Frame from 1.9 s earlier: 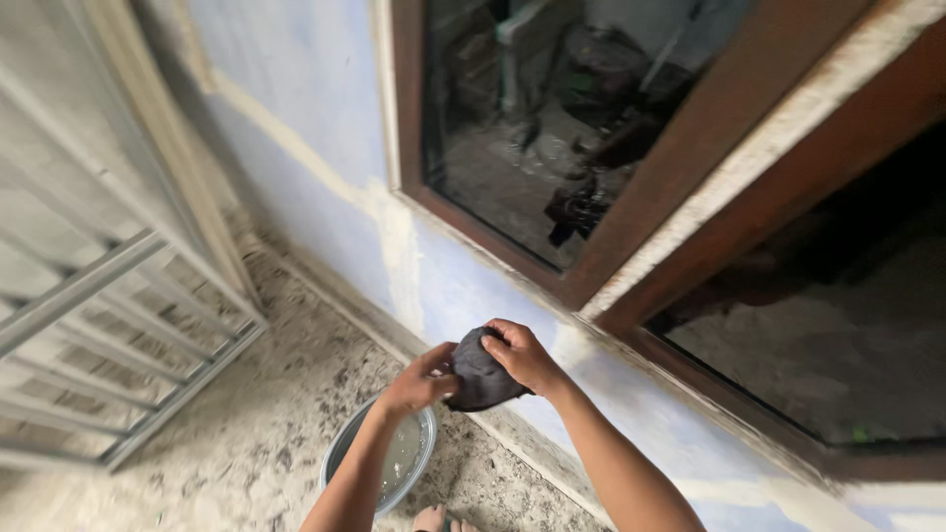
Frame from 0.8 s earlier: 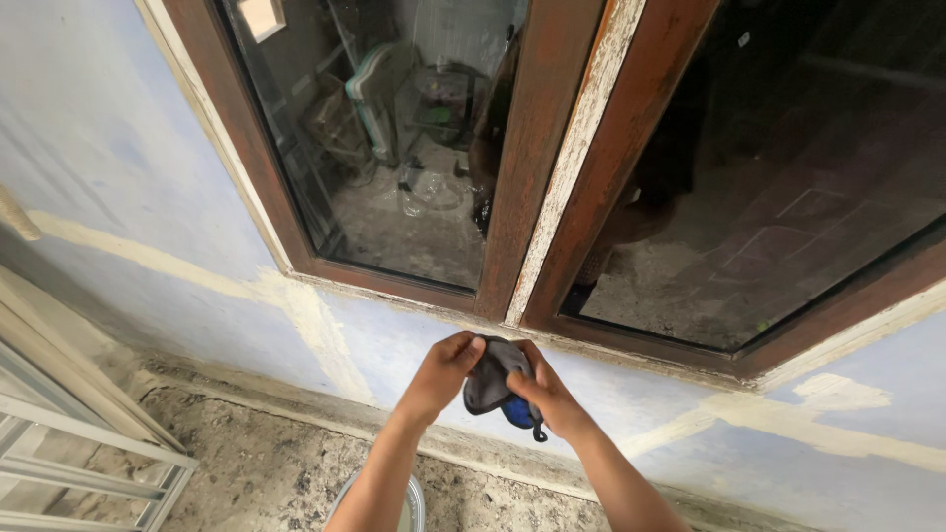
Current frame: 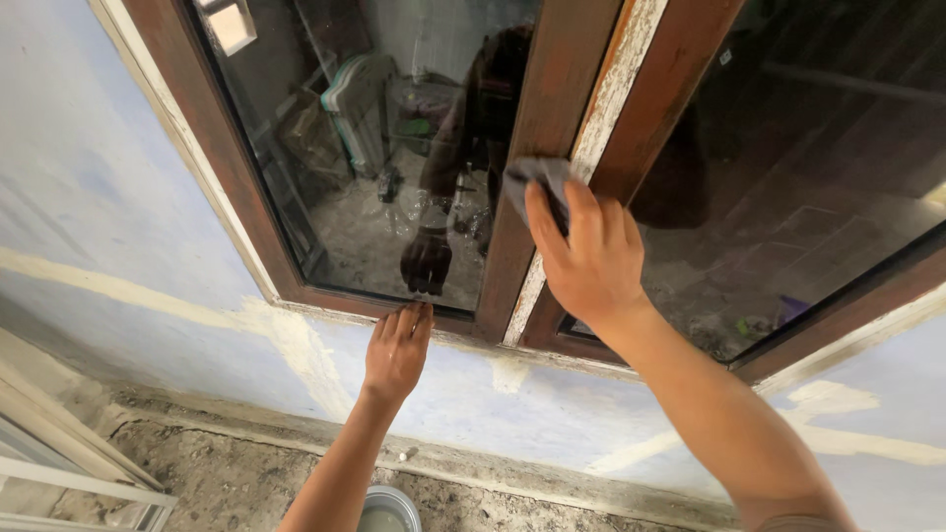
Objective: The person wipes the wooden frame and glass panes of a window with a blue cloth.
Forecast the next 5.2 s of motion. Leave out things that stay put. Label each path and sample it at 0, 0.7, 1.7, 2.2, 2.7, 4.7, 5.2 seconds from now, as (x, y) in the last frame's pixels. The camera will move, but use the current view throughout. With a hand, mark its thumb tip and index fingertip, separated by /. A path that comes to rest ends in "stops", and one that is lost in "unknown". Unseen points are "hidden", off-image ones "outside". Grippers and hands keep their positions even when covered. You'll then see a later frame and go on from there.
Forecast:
grey and blue cleaning cloth: (538, 188) (500, 250) (553, 5) outside (572, 25) hidden hidden
left hand: (426, 324)/(424, 304) (407, 322)/(409, 321) (457, 271)/(453, 255) (511, 236)/(507, 203) (492, 230)/(503, 195) (588, 13)/(581, 22) outside
right hand: (551, 218)/(537, 191) (498, 269)/(492, 240) (575, 82)/(562, 31) (610, 23)/outside (572, 118)/(571, 90) unknown

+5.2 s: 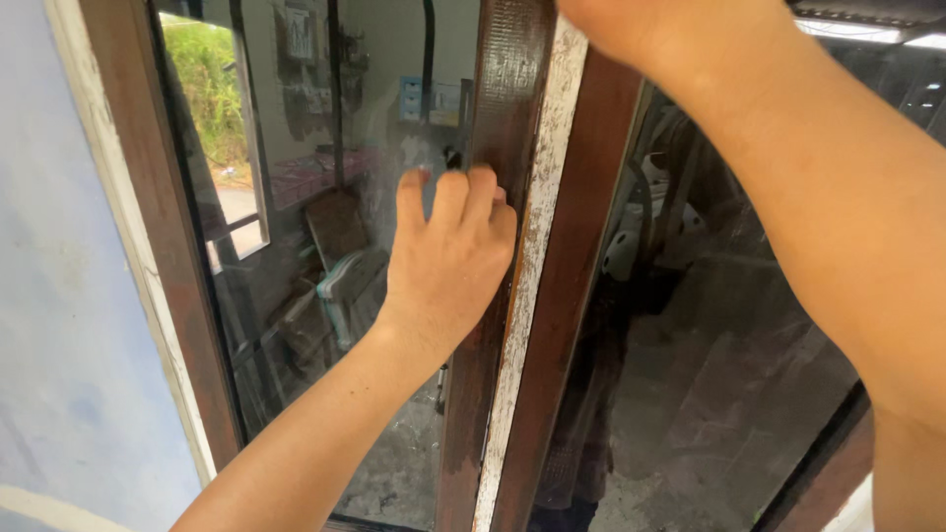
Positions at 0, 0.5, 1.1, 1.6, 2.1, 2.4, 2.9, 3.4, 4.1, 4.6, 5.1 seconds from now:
grey and blue cleaning cloth: hidden outside hidden hidden hidden hidden (496, 42) (480, 276) (460, 342) (462, 334) (437, 295)
left hand: (490, 206)/(483, 213) (470, 175)/(487, 146) (476, 155)/(482, 133) (479, 148)/(486, 117) (481, 181)/(511, 80) (485, 184)/(511, 72) (472, 259)/(466, 198) (426, 332)/(435, 296) (421, 440)/(416, 419) (411, 445)/(407, 428) (398, 456)/(394, 434)

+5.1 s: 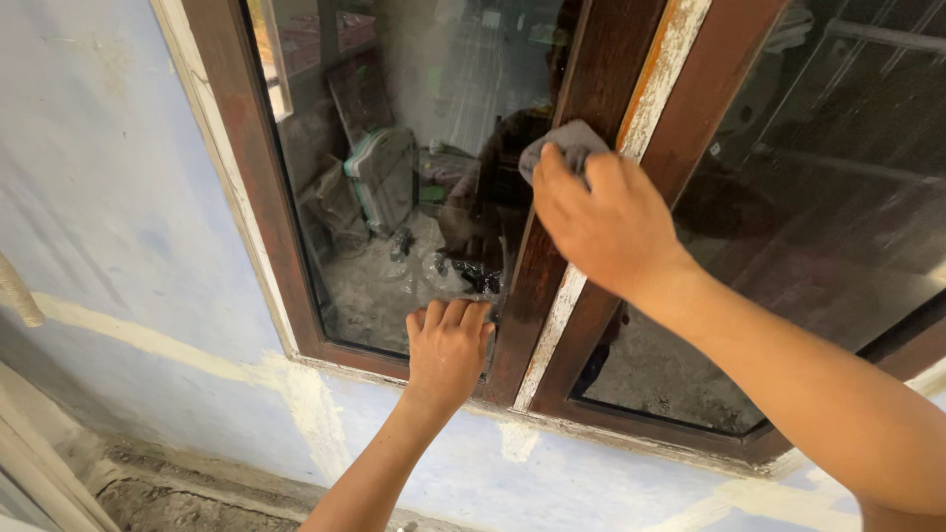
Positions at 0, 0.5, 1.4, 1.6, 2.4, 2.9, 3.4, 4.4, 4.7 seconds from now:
grey and blue cleaning cloth: (563, 149) (564, 101) (522, 265) (525, 260) (539, 305) (558, 333) (557, 371) (530, 341) (522, 363)
left hand: (488, 326)/(485, 305) (481, 327)/(476, 300) (449, 352)/(446, 333) (450, 358)/(447, 338) (497, 372)/(495, 348) (522, 383)/(523, 363) (529, 404)/(530, 381) (491, 406)/(492, 387) (482, 399)/(484, 379)
right hand: (559, 216)/(544, 182) (564, 156)/(548, 128) (527, 295)/(516, 270) (519, 307)/(509, 281) (545, 340)/(538, 317) (554, 361)/(549, 336) (555, 393)/(553, 386) (520, 368)/(515, 345) (513, 387)/(509, 362)

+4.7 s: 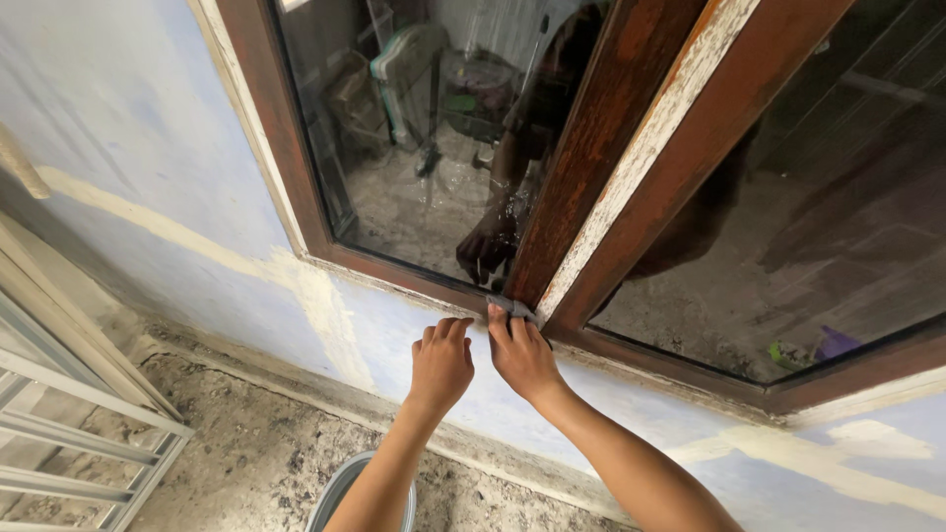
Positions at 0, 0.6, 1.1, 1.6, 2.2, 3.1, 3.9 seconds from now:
grey and blue cleaning cloth: (511, 309) (514, 318) (527, 324) (524, 321) (555, 334) (585, 341) (611, 341)
left hand: (465, 342)/(469, 321) (464, 349)/(468, 320) (456, 345)/(464, 318) (461, 341)/(463, 324) (462, 343)/(464, 327) (467, 336)/(464, 325) (518, 366)/(524, 330)
right hand: (499, 332)/(497, 306) (503, 339)/(499, 315) (510, 344)/(509, 324) (510, 345)/(503, 317) (544, 356)/(536, 328) (574, 357)/(562, 333) (596, 352)/(595, 339)

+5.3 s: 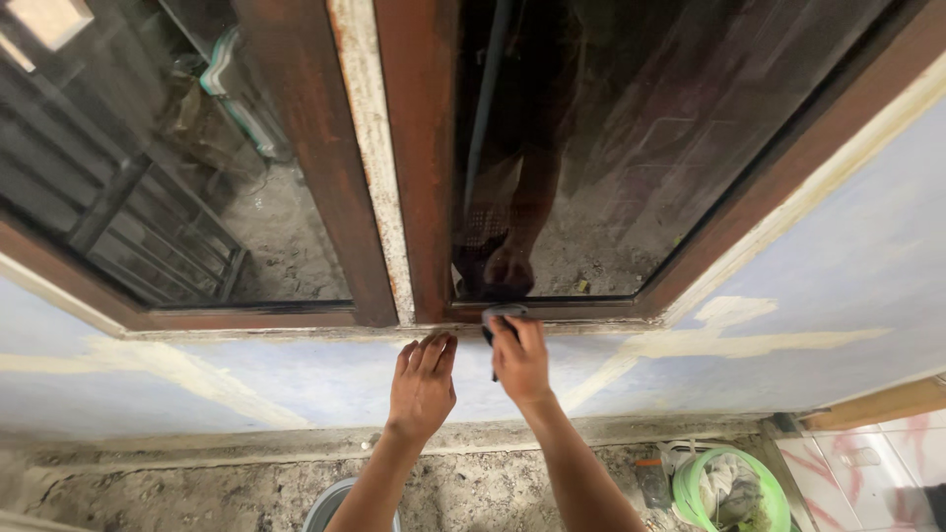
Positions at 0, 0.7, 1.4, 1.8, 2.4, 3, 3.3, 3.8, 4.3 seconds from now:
grey and blue cleaning cloth: (504, 316) (693, 279) (608, 323) (520, 319) (411, 380) (382, 419) (383, 411) (374, 454) (341, 450)
left hand: (442, 367)/(449, 338) (488, 361)/(492, 336) (489, 363)/(495, 337) (469, 368)/(478, 341) (377, 377)/(392, 360) (341, 401)/(334, 392) (366, 448)/(356, 404) (344, 426)/(369, 417) (289, 431)/(321, 426)
right hand: (500, 338)/(493, 320) (684, 295)/(688, 279) (598, 341)/(591, 325) (509, 334)/(503, 323) (415, 358)/(408, 342) (388, 396)/(389, 381) (382, 412)/(375, 381) (354, 441)/(373, 404) (363, 426)/(367, 423)

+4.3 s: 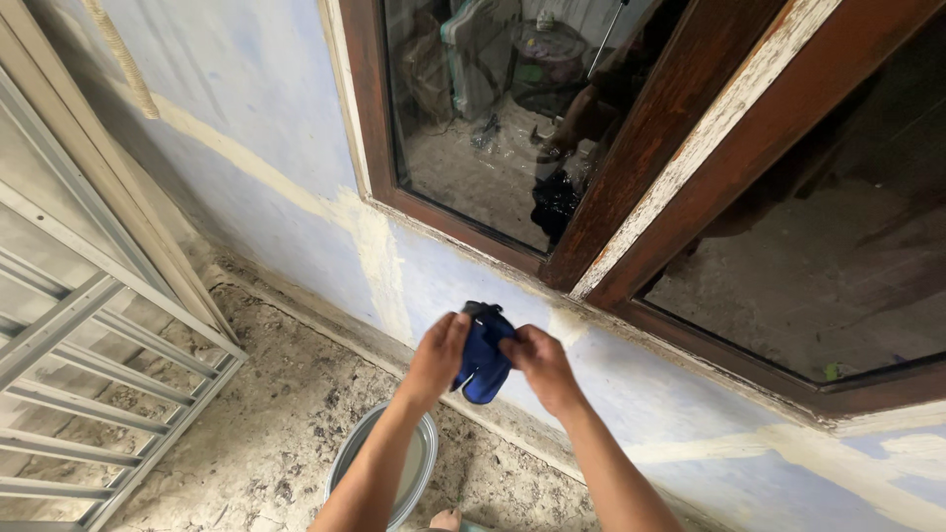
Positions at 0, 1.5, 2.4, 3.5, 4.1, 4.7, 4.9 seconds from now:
grey and blue cleaning cloth: (482, 353) (463, 334) (404, 192) (479, 219) (549, 261) (521, 247) (529, 253)
left hand: (461, 315)/(476, 326) (431, 333)/(447, 337) (425, 211)/(399, 182) (499, 241)/(475, 205) (565, 287)/(550, 250) (538, 267)/(539, 236) (547, 274)/(554, 251)
right hand: (503, 345)/(502, 346) (465, 356)/(468, 336) (477, 319)/(478, 298) (511, 324)/(512, 307) (569, 343)/(567, 331) (581, 355)/(577, 347) (583, 358)/(579, 350)

